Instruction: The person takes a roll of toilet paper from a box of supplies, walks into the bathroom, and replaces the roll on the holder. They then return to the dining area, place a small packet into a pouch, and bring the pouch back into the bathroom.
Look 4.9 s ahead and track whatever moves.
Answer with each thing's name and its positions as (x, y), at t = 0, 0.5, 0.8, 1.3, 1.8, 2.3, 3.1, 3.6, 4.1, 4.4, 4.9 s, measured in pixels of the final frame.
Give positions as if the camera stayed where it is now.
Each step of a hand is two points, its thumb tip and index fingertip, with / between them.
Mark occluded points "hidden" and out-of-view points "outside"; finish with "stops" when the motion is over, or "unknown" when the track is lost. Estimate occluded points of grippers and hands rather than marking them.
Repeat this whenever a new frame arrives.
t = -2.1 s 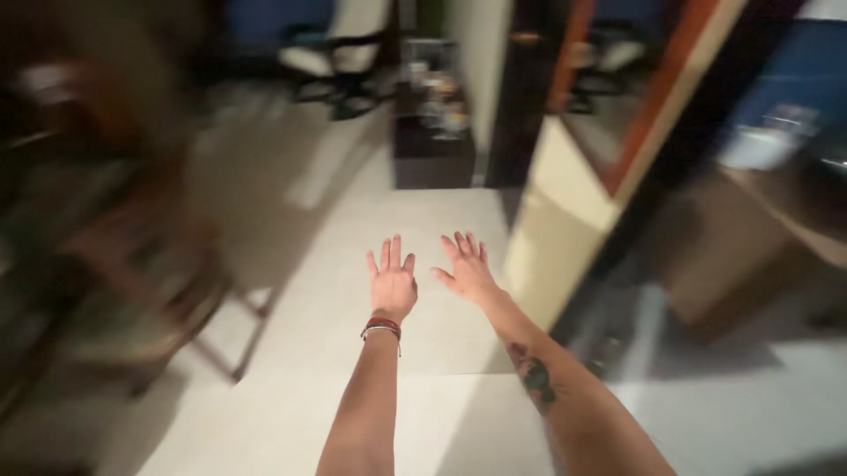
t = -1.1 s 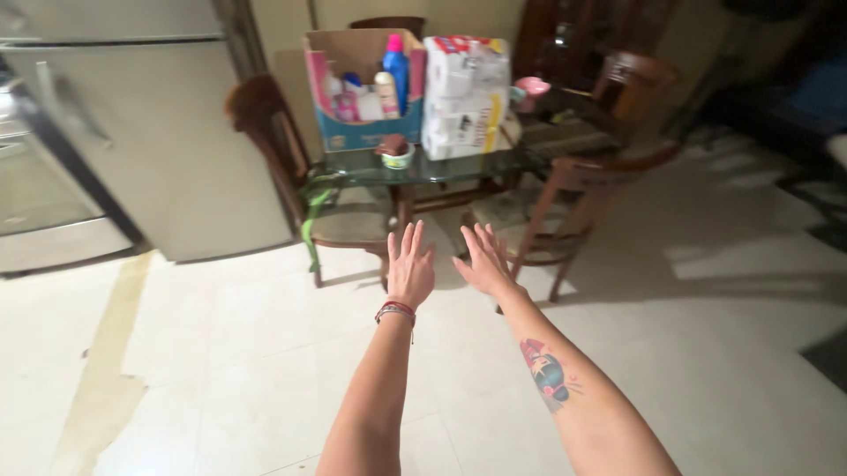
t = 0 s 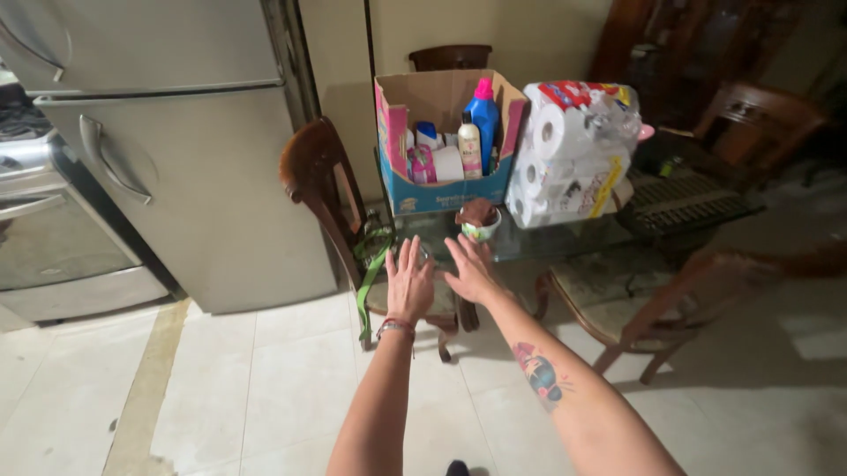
full white toilet paper roll: (447, 164) (447, 164) (447, 164) (447, 164) (446, 158) (444, 153) (465, 125) (557, 170) (772, 365) outside hidden
left hand: (429, 275)/(431, 262) (437, 215)/(440, 199) (443, 204)/(445, 189) (447, 195)/(448, 183) (445, 204)/(443, 184) (443, 203)/(443, 180) (464, 175)/(462, 153) (535, 207)/(544, 174) (740, 376)/(768, 346) outside unknown
right hand: (444, 275)/(448, 238) (440, 214)/(445, 187) (446, 205)/(450, 177) (453, 200)/(456, 174) (450, 192)/(465, 166) (443, 178)/(467, 164) (471, 166)/(510, 147) (555, 217)/(583, 206) (719, 409)/(788, 423) outside unknown

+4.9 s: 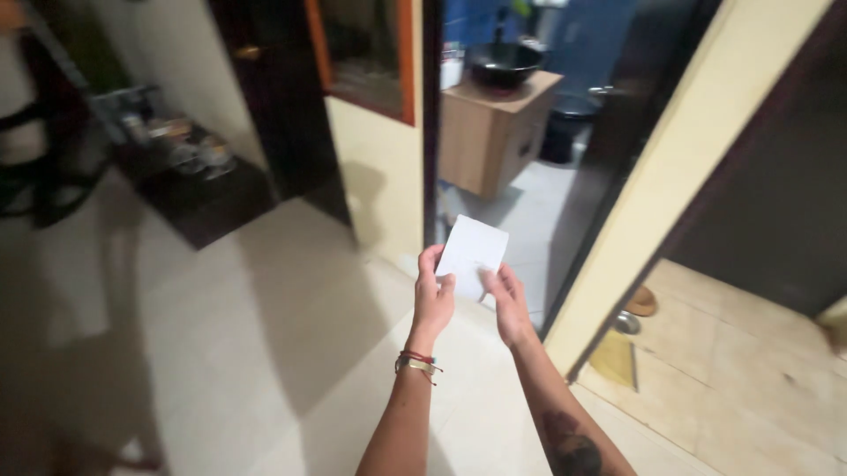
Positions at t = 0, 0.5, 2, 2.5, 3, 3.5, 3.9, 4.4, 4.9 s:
full white toilet paper roll: (471, 258) (525, 191) (551, 117) (555, 109) (558, 102) stops
left hand: (450, 276)/(441, 246) (508, 192)/(491, 199) (524, 114)/(526, 122) (538, 121)/(539, 126) (534, 118)/(530, 121) (535, 121)/(540, 113) (545, 120)/(540, 118) (549, 125)/(542, 120) (548, 120)/(540, 113)
right hand: (488, 272)/(480, 262) (540, 205)/(535, 208) (562, 126)/(555, 125) (568, 122)/(560, 122) (571, 117)/(564, 117) (578, 114)/(566, 116) stops

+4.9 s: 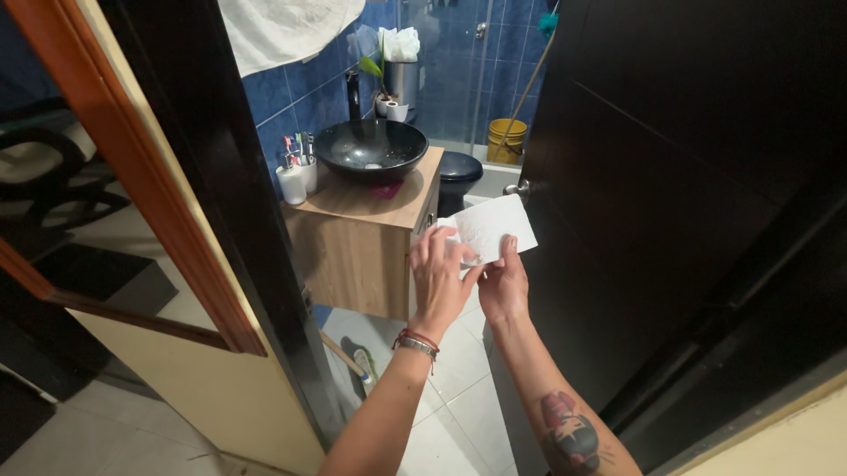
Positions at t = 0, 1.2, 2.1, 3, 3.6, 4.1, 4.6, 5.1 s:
full white toilet paper roll: (492, 230) (498, 238) (498, 236) (501, 243) (476, 251) (445, 241) (440, 202) (459, 154)
left hand: (482, 265)/(469, 257) (466, 252)/(445, 260) (463, 249)/(453, 248) (456, 264)/(456, 267) (469, 277)/(449, 237) (445, 268)/(421, 231) (440, 223)/(420, 193) (456, 173)/(441, 146)
right hand: (516, 239)/(496, 236) (523, 245)/(505, 242) (522, 243)/(503, 238) (527, 249)/(509, 246) (493, 253)/(483, 247) (460, 252)/(455, 242) (454, 212)/(451, 205) (472, 170)/(466, 158)

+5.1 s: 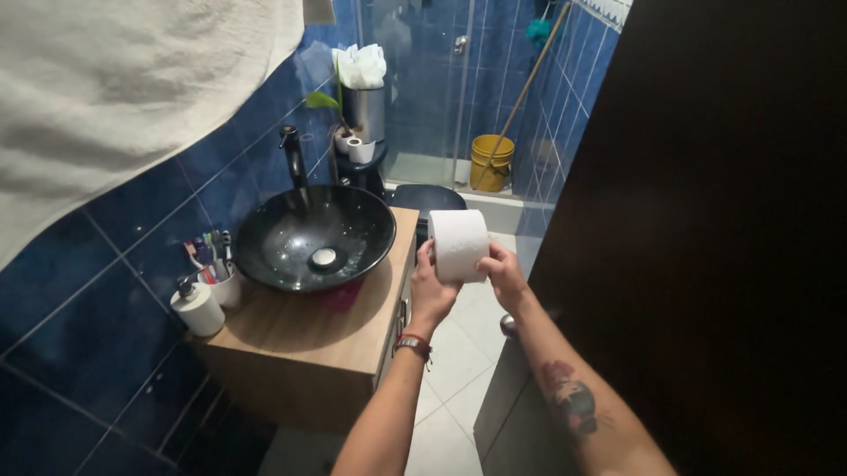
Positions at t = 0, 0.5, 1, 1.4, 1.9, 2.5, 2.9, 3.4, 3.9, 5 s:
full white toilet paper roll: (459, 245) (455, 198) (435, 149) (434, 132) (429, 111) (384, 82) (340, 81) (315, 86) (303, 130) (316, 137)
left hand: (460, 276)/(434, 239) (448, 221)/(432, 189) (432, 167)/(419, 142) (431, 147)/(418, 125) (429, 126)/(415, 106) (386, 95)/(371, 78) (345, 93)/(329, 78) (325, 101)/(308, 87) (320, 148)/(301, 150) (335, 138)/(326, 132)
right hand: (480, 265)/(468, 244) (472, 218)/(462, 201) (450, 167)/(442, 156) (448, 150)/(439, 139) (443, 129)/(434, 117) (397, 100)/(387, 92) (354, 99)/(342, 92) (329, 99)/(317, 97) (318, 139)/(303, 134) (329, 134)/(322, 128)

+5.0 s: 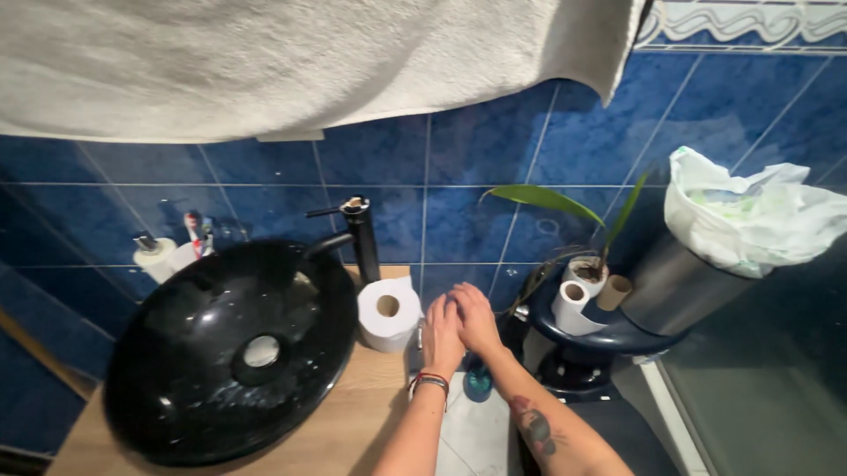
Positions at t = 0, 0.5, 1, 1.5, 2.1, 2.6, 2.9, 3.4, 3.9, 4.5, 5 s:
white toilet paper holder spindle: (444, 351) (444, 351) (444, 351) (424, 337) (442, 345) (476, 326) (491, 299) (544, 272) (608, 248) (705, 227) (724, 235)
cardboard tube with white paper scraps: (441, 344) (441, 344) (441, 344) (431, 337) (446, 347) (482, 327) (498, 300) (542, 275) (605, 249) (692, 230) (673, 235)
left hand: (456, 322)/(454, 301) (485, 353)/(483, 335) (460, 366)/(455, 345) (433, 346)/(434, 332) (443, 348)/(444, 344) (477, 330)/(478, 323) (488, 305)/(490, 300) (526, 287)/(521, 275) (597, 263)/(590, 241) (657, 225)/(662, 219) (636, 240)/(641, 231)
right hand: (453, 310)/(451, 293) (487, 343)/(483, 330) (464, 353)/(462, 342) (444, 355)/(443, 332) (455, 356)/(455, 346) (494, 333)/(492, 323) (509, 302)/(508, 293) (559, 262)/(573, 257) (630, 224)/(631, 230) (722, 216)/(720, 214) (748, 225)/(752, 221)

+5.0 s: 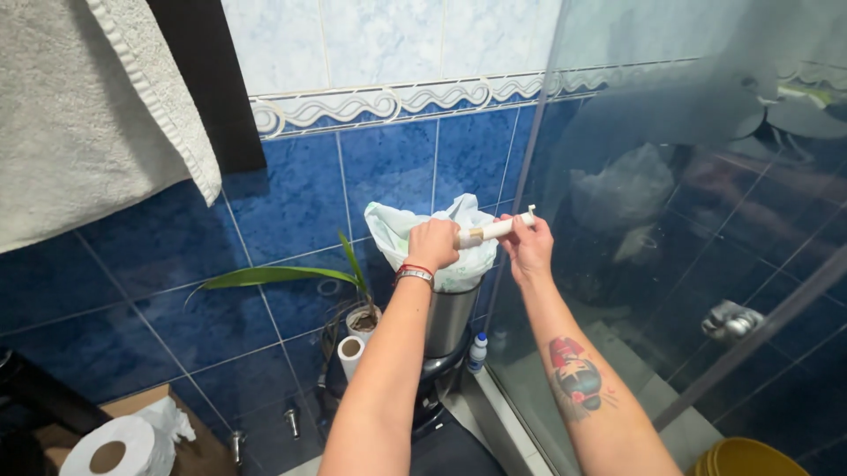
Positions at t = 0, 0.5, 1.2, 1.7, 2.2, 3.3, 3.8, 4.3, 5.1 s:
white toilet paper holder spindle: (500, 229) (508, 256) (481, 221) (405, 275) (403, 284) (465, 211) (427, 194) (453, 201) (354, 293)
cardboard tube with white paper scraps: (466, 238) (457, 229) (457, 242) (439, 208) stops
bare brown cardboard tube: (444, 300) (444, 300) (444, 300) (444, 300) (424, 311) (484, 221) (441, 217) (466, 207) (521, 185)
left hand: (450, 249)/(453, 241) (448, 239)/(449, 219) (459, 247)/(462, 228) (396, 290)/(400, 277) (403, 302)/(397, 286) (451, 227)/(456, 218) (418, 211)/(416, 191) (443, 215)/(444, 204) (346, 315)/(338, 310)
right hand: (517, 218)/(520, 214) (491, 228)/(500, 218) (464, 210)/(468, 218) (407, 284)/(413, 260) (431, 333)/(421, 321) (504, 222)/(502, 220) (446, 229)/(452, 231) (458, 213)/(460, 199) (359, 281)/(362, 280)

